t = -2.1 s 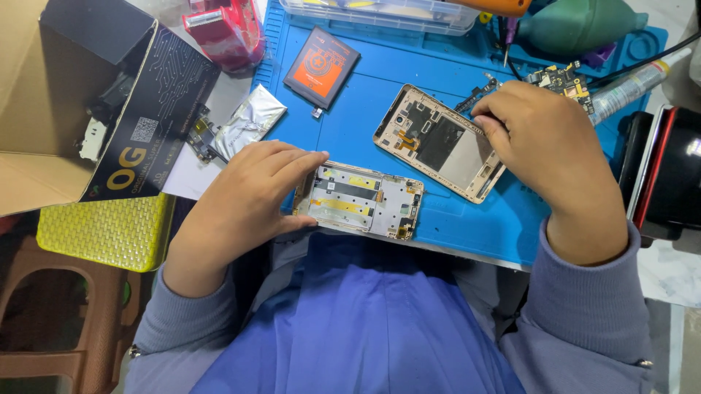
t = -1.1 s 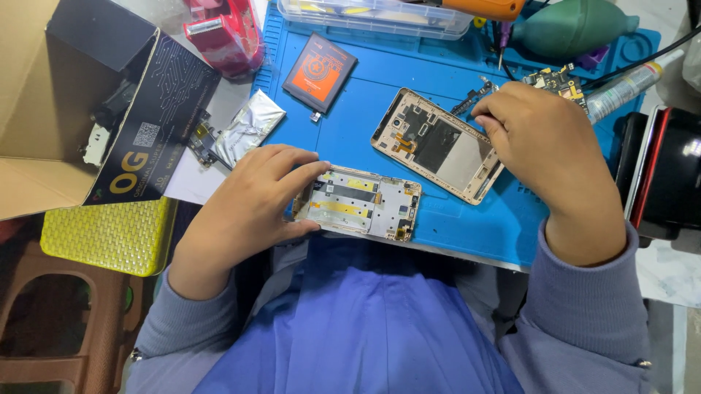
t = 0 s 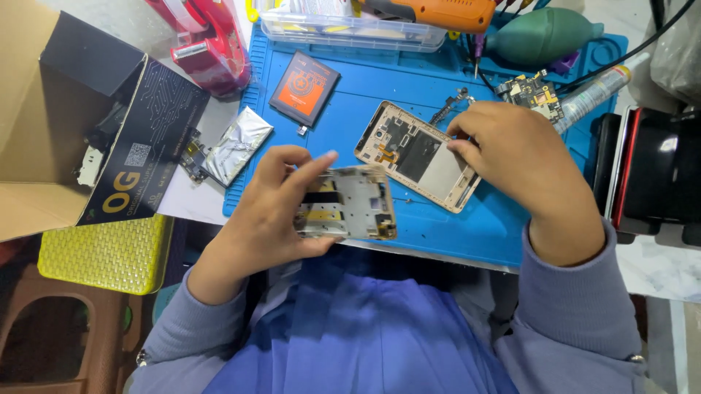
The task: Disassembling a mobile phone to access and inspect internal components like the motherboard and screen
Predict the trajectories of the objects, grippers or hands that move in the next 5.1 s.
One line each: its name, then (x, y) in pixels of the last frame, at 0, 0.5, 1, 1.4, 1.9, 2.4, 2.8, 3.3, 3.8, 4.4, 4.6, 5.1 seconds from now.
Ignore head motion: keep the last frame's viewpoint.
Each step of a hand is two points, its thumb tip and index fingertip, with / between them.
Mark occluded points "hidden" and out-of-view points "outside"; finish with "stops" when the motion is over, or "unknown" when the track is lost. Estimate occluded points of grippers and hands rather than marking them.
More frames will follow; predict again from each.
phone midframe chassis: (340, 204) (375, 76) (371, 59) (376, 84) (376, 66) (384, 64) (385, 76) (414, 145) (420, 134) (435, 151) (434, 144) (434, 141)
phone screen with gold bezel: hidden hidden (373, 59) hidden hidden hidden hidden (415, 145) (420, 136) (435, 154) (433, 149) (433, 148)
black-handled flat pry tool: hidden (522, 162) (522, 162) (522, 162) (513, 151) (506, 143) (540, 111) (558, 109) (592, 120) (646, 131) (652, 146) (667, 147)
black precision screwdriver: hidden (520, 124) (506, 115) (551, 65) (444, 161) (459, 190) stops
left hand: (341, 235)/(326, 156) (353, 67)/(405, 19) (373, 28)/(438, 52) (376, 42)/(430, 39) (381, 37)/(389, 23) (396, 48)/(377, 36) (413, 75)/(383, 35) (403, 98)/(458, 118) (436, 129)/(446, 111) (446, 165)/(457, 133) (442, 168)/(451, 139) (442, 173)/(449, 160)
right hand: (451, 147)/(454, 143) (520, 102)/(521, 95) (508, 139)/(517, 115) (522, 94)/(537, 72) (469, 165)/(461, 142) (512, 170)/(526, 138) (509, 124)/(528, 122) (500, 137)/(519, 114) (520, 124)/(525, 97) (550, 143)/(571, 116) (543, 155)/(562, 134) (538, 168)/(554, 146)

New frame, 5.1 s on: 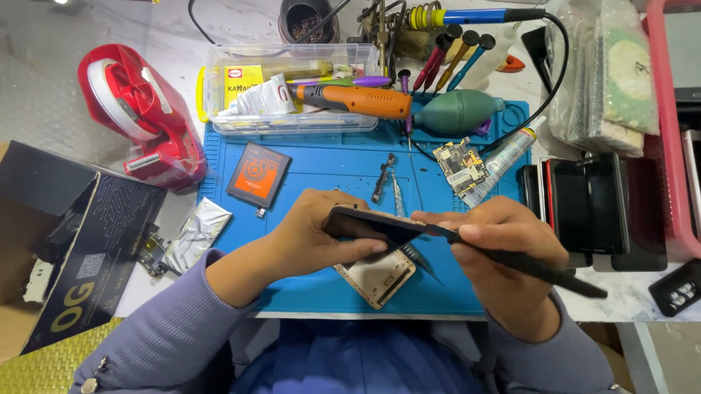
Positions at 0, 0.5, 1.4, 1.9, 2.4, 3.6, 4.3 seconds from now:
phone midframe chassis: (373, 222) (371, 235) (369, 236) (374, 233) (373, 234) (374, 242) (378, 225)
phone screen with gold bezel: (373, 229) (371, 238) (369, 239) (374, 236) (373, 239) (374, 245) (378, 233)
black-handled flat pry tool: (517, 260) (524, 248) (504, 224) (520, 270) (514, 237) (522, 278) (507, 260)
right hand: (458, 246)/(463, 231) (460, 261)/(462, 240) (454, 241)/(452, 227) (448, 252)/(452, 254) (453, 242)/(452, 229) (450, 270)/(456, 268) (437, 235)/(440, 232)

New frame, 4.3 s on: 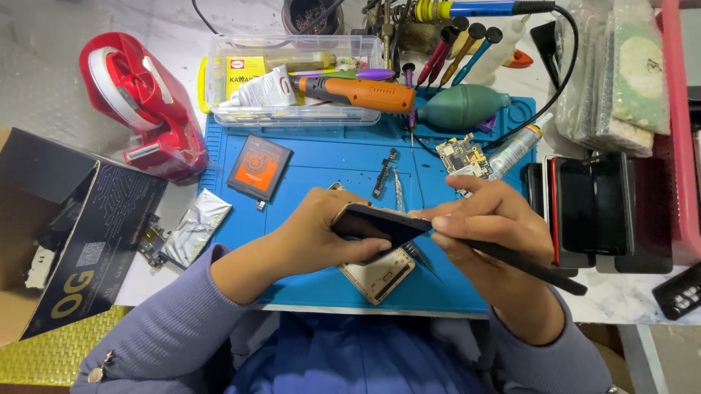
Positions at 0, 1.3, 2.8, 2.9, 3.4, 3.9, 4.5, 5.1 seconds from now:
phone midframe chassis: (379, 219) (380, 235) (367, 246) (368, 246) (352, 265) (355, 250) (359, 250) (349, 233)
phone screen with gold bezel: (379, 228) (381, 246) (360, 262) (359, 263) (341, 278) (340, 268) (345, 272) (345, 248)
black-handled flat pry tool: (508, 256) (493, 245) (459, 235) (458, 246) (458, 329) (467, 258) (447, 200) (464, 207)
left hand: (387, 246)/(385, 235) (357, 238)/(414, 220) (351, 227)/(398, 257) (352, 229)/(404, 248) (352, 235)/(393, 269) (347, 230)/(404, 255) (347, 216)/(401, 255) (318, 181)/(400, 212)
right hand: (438, 230)/(441, 227) (419, 243)/(431, 235) (394, 246)/(404, 243) (388, 252)/(396, 250) (385, 280)/(394, 294) (402, 258)/(404, 257) (411, 231)/(415, 220) (412, 214)/(429, 203)

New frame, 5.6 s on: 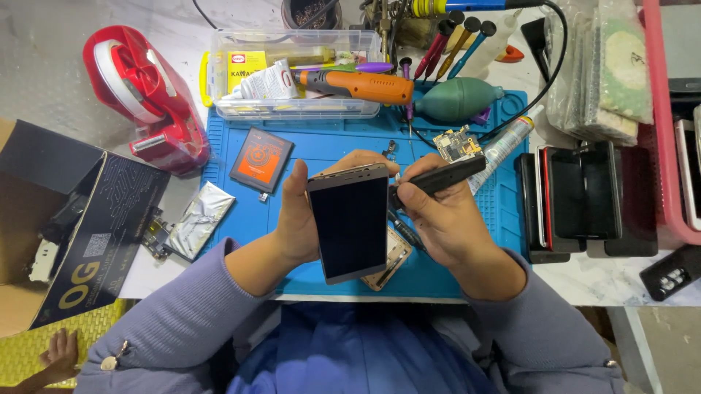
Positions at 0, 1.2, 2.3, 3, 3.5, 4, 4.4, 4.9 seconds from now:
phone midframe chassis: (350, 213) (345, 205) (349, 252) (356, 262) (361, 259) (360, 258) (357, 259) (361, 265)
phone screen with gold bezel: (350, 225) (353, 236) (355, 261) (359, 276) (365, 271) (362, 272) (361, 272) (368, 275)
black-handled flat pry tool: (440, 178) (454, 235) (513, 275) (477, 314) (484, 282) (462, 320) (416, 284) (455, 316)
left hand: (303, 162)/(399, 176) (287, 226)/(392, 193) (322, 290)/(399, 239) (343, 314)/(406, 245) (353, 304)/(410, 247) (352, 304)/(406, 243) (351, 307)/(404, 244) (357, 314)/(408, 254)
right hand: (402, 187)/(407, 184) (394, 229)/(403, 219) (465, 277)/(471, 262) (428, 285)/(428, 285) (425, 283)/(421, 269) (409, 285)/(413, 292) (398, 293)/(406, 301) (397, 299)/(408, 280)

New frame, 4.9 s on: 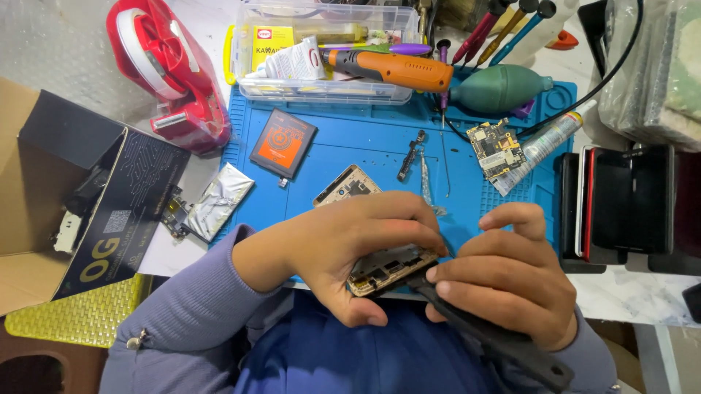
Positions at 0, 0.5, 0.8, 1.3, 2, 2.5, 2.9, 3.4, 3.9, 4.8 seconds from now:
phone midframe chassis: (390, 268) (389, 256) (384, 236) (361, 215) (338, 207) (309, 177) (382, 156) (408, 125) (409, 125) (434, 145)
phone screen with gold bezel: (396, 280) (395, 269) (394, 247) (370, 228) (360, 292) (355, 319) (418, 214) (465, 154) (489, 155) (487, 153)
black-handled flat pry tool: (491, 333) (500, 293) (493, 217) (444, 215) (420, 287) (409, 323) (492, 223) (530, 181) (558, 180) (547, 159)
left hand: (384, 324)/(441, 260) (373, 303)/(441, 243) (360, 272)/(432, 222) (323, 243)/(408, 200) (274, 163)/(386, 167) (231, 96)/(358, 106) (347, 136)/(406, 116) (384, 165)/(408, 111) (395, 187)/(409, 105) (389, 218)/(427, 125)
right hand: (425, 307)/(440, 288) (442, 279)/(446, 265) (453, 230)/(455, 224) (386, 251)/(402, 218) (394, 270)/(392, 266) (387, 294)/(384, 304) (427, 245)/(444, 212) (470, 173)/(476, 142) (499, 170)/(507, 141) (518, 157)/(509, 120)

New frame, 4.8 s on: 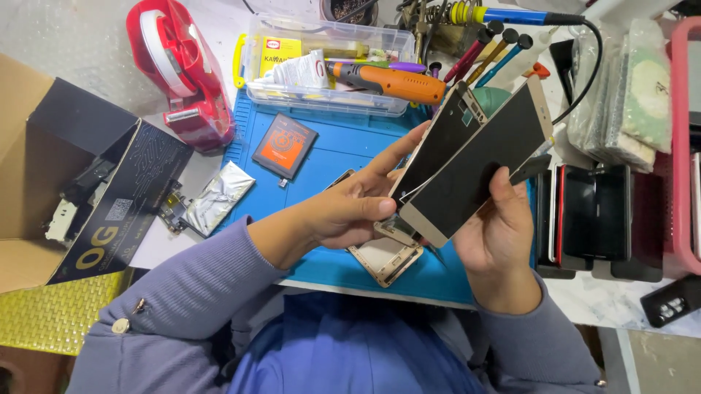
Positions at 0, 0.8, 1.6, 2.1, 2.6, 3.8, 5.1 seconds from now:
phone midframe chassis: (438, 148) (398, 143) (365, 152) (340, 143) (340, 128) (344, 239) (344, 239)
phone screen with gold bezel: (479, 162) (438, 275) (408, 304) (561, 202) (504, 151) (427, 180) (251, 212)
black-handled flat pry tool: (530, 169) (493, 260) (460, 310) (624, 213) hidden (498, 149) (434, 180)
left hand: (395, 213)/(428, 134) (368, 196)/(407, 120) (329, 179)/(407, 154) (288, 150)/(370, 116) (313, 117)/(381, 129) (389, 197)/(397, 172) (202, 205)/(206, 195)
right hand: (505, 166)/(498, 134) (439, 269)/(437, 257) (405, 296)/(405, 295) (598, 212)/(603, 200) (527, 160)/(509, 132) (489, 163)/(481, 152) (437, 192)/(440, 181)

